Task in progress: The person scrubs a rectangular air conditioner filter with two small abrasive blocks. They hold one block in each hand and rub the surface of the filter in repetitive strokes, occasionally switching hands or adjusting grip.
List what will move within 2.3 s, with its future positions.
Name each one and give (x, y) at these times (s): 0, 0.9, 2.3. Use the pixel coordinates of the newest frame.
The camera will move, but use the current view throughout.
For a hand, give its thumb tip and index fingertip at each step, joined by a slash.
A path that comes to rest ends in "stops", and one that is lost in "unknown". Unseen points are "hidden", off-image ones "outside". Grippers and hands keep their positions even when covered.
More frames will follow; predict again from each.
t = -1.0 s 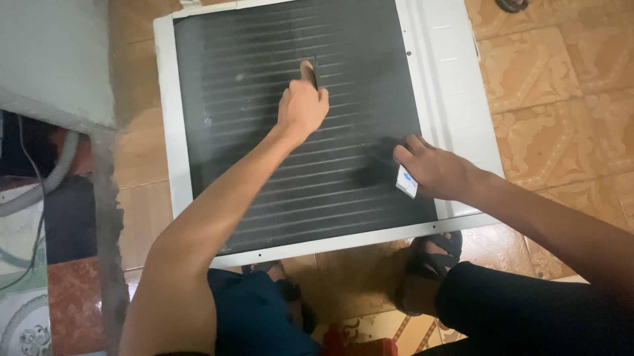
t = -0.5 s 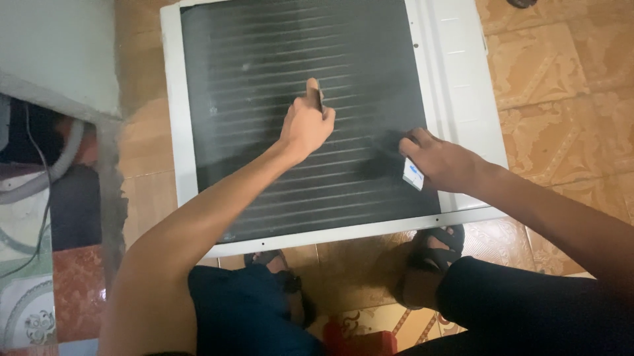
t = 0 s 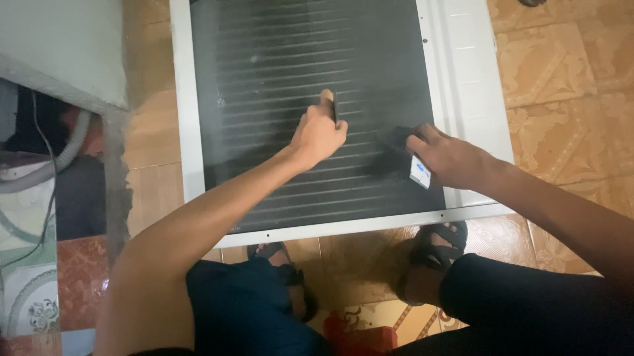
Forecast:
thin dark abrasive block: (332, 110) (331, 112) (332, 142)
left hand: (335, 121)/(332, 108) (335, 120)/(331, 107) (352, 170)/(338, 147)

